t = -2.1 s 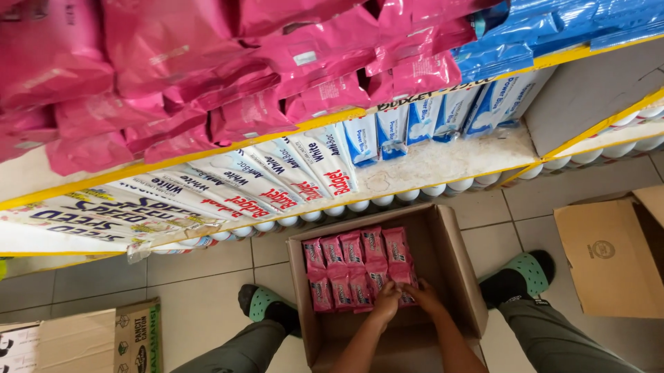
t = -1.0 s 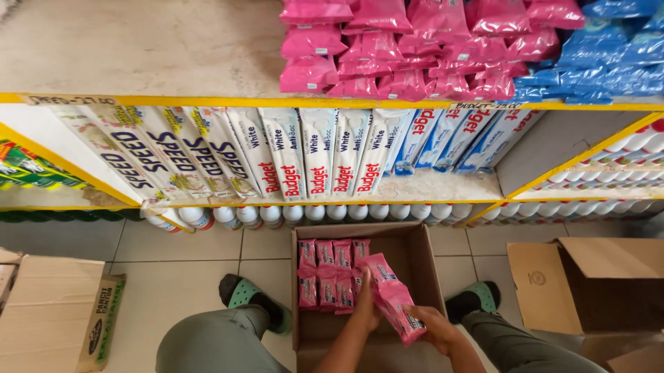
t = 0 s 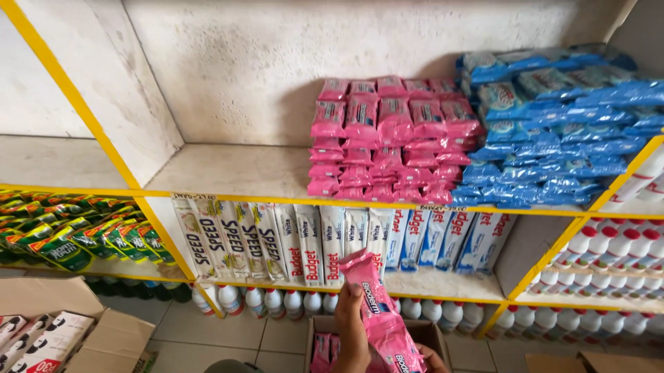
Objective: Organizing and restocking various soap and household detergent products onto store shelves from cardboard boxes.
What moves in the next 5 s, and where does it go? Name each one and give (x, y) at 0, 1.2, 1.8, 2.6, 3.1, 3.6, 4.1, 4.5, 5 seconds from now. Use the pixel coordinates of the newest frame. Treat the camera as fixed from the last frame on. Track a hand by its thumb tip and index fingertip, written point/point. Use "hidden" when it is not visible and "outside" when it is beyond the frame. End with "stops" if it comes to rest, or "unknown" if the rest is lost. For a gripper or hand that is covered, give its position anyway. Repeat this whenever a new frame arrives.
bundle of pink Bioderm soap packs: (380, 316) (448, 79) (443, 85) (451, 81) (448, 85) (462, 83) (478, 84) hidden hidden
bundle of pink Bioderm soap packs: (373, 347) (373, 347) (373, 347) (373, 347) (373, 347) (373, 347) (373, 347) (373, 347) (385, 357)
left hand: (356, 288)/(362, 276) (438, 36)/(426, 63) (434, 46)/(421, 54) (447, 46)/(444, 55) (441, 67)/(439, 70) (456, 64)/(448, 60) (386, 261)/(391, 254) (372, 358)/(376, 365) outside
right hand: (415, 361)/(408, 343) (470, 111)/(476, 114) (463, 123)/(476, 101) (460, 118)/(466, 73) (462, 117)/(463, 78) (464, 138)/(478, 86) (408, 282)/(410, 266) (385, 363)/(387, 358) outside

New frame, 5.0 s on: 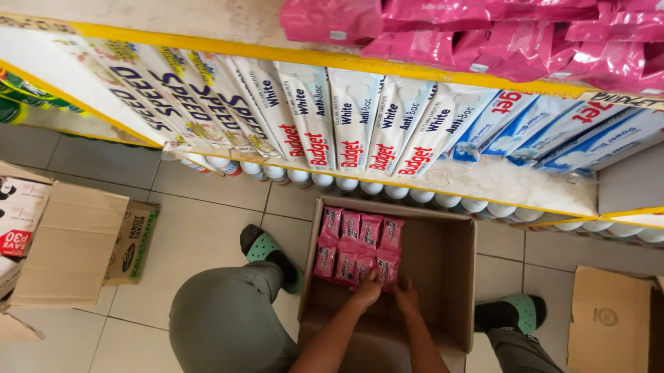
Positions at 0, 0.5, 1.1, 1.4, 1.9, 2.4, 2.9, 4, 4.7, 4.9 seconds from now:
bundle of pink Bioderm soap packs: (389, 253) (393, 250) (394, 254) (400, 259) (387, 279) (382, 302) (360, 296) hidden outside outside
left hand: (382, 280)/(380, 266) (388, 279)/(387, 274) (393, 279)/(387, 272) (385, 275)/(386, 274) (369, 262)/(376, 268) (364, 266)/(389, 272) (349, 265)/(354, 267) unknown
right hand: (392, 281)/(404, 273) (389, 275)/(406, 277) (398, 272)/(391, 274) (408, 273)/(400, 276) (399, 285)/(395, 293) (401, 305)/(396, 310) (401, 312)/(387, 301) outside unknown

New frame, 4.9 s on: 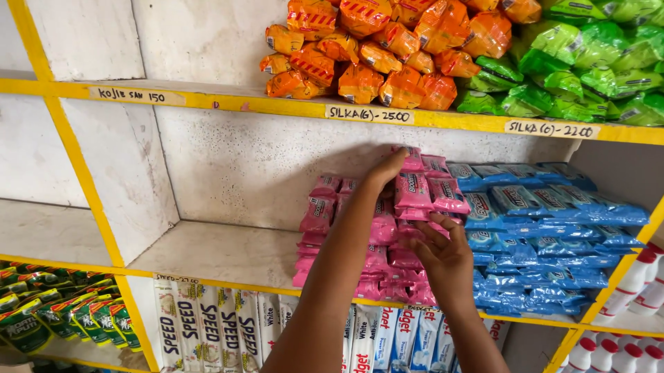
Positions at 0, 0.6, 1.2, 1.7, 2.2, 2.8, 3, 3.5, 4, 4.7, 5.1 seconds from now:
bundle of pink Bioderm soap packs: (411, 184) (415, 189) (416, 191) (425, 191) (424, 202) stops
left hand: (406, 151)/(402, 154) (417, 162)/(405, 164) (410, 164)/(401, 170) (413, 163)/(404, 171) outside/(378, 369) outside outside outside outside outside outside
right hand: (417, 242)/(432, 218) (424, 233)/(427, 192) (425, 227)/(425, 195) (437, 236)/(439, 200) outside outside outside outside outside outside outside

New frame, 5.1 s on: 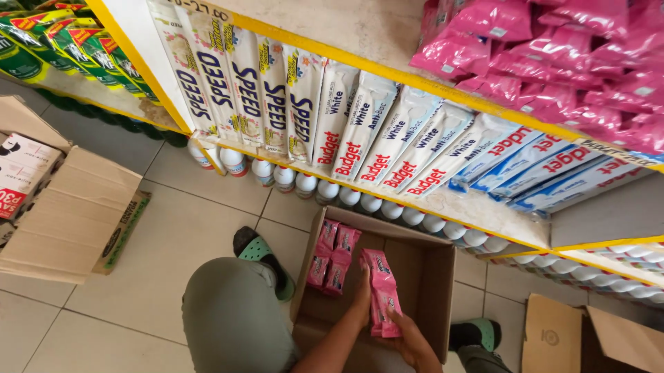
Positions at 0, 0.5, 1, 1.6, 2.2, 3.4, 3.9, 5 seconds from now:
bundle of pink Bioderm soap packs: (381, 292) (389, 281) (394, 264) outside outside outside outside outside
left hand: (365, 265)/(371, 268) (374, 260)/(381, 258) (379, 249)/(385, 242) outside outside outside outside outside
right hand: (391, 308)/(381, 309) (412, 314)/(400, 302) (415, 312)/(406, 279) (589, 224)/(598, 184) outside outside outside outside

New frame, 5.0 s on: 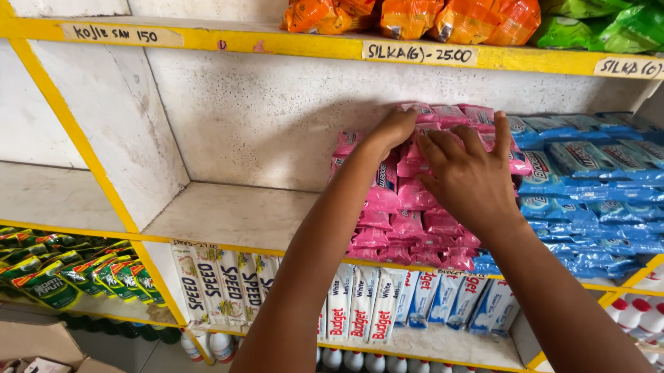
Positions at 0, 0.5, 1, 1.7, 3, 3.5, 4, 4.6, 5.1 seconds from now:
bundle of pink Bioderm soap packs: (421, 140) (424, 134) (444, 139) stops
bundle of pink Bioderm soap packs: hidden hidden outside outside outside outside outside outside (348, 281)
left hand: (416, 107)/(413, 114) (423, 114)/(403, 113) (372, 327)/(374, 321) outside outside outside outside outside (315, 250)/(325, 248)
right hand: (426, 177)/(422, 137) (429, 187)/(433, 141) (411, 345)/(409, 336) outside outside outside outside outside (391, 356)/(397, 323)

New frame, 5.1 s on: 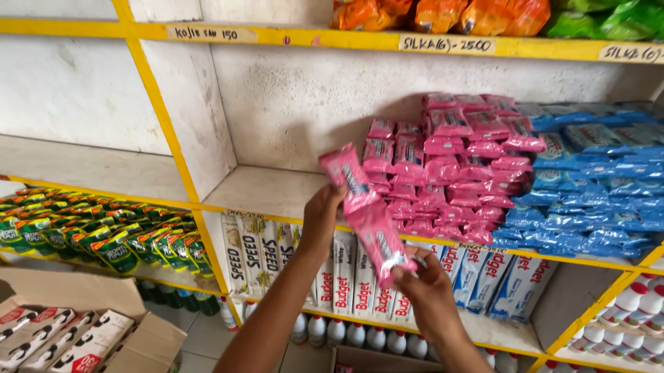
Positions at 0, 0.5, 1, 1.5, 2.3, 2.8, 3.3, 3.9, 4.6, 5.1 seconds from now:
bundle of pink Bioderm soap packs: (366, 214) (407, 123) (420, 122) (420, 121) (409, 117) (410, 114) (411, 116) (410, 114) (429, 116) hidden
left hand: (342, 188)/(350, 192) (392, 87)/(377, 98) (414, 86)/(393, 101) (413, 92)/(398, 107) (406, 95)/(411, 105) (407, 95)/(412, 102) (410, 97)/(411, 103) (400, 86)/(404, 98) (362, 274)/(371, 266) outside
right hand: (399, 271)/(405, 252) (426, 162)/(437, 160) (416, 170)/(433, 148) (418, 163)/(440, 143) (409, 145)/(405, 112) (405, 150)/(406, 110) (404, 152)/(410, 114) (401, 155)/(413, 114) (422, 318)/(420, 307) outside

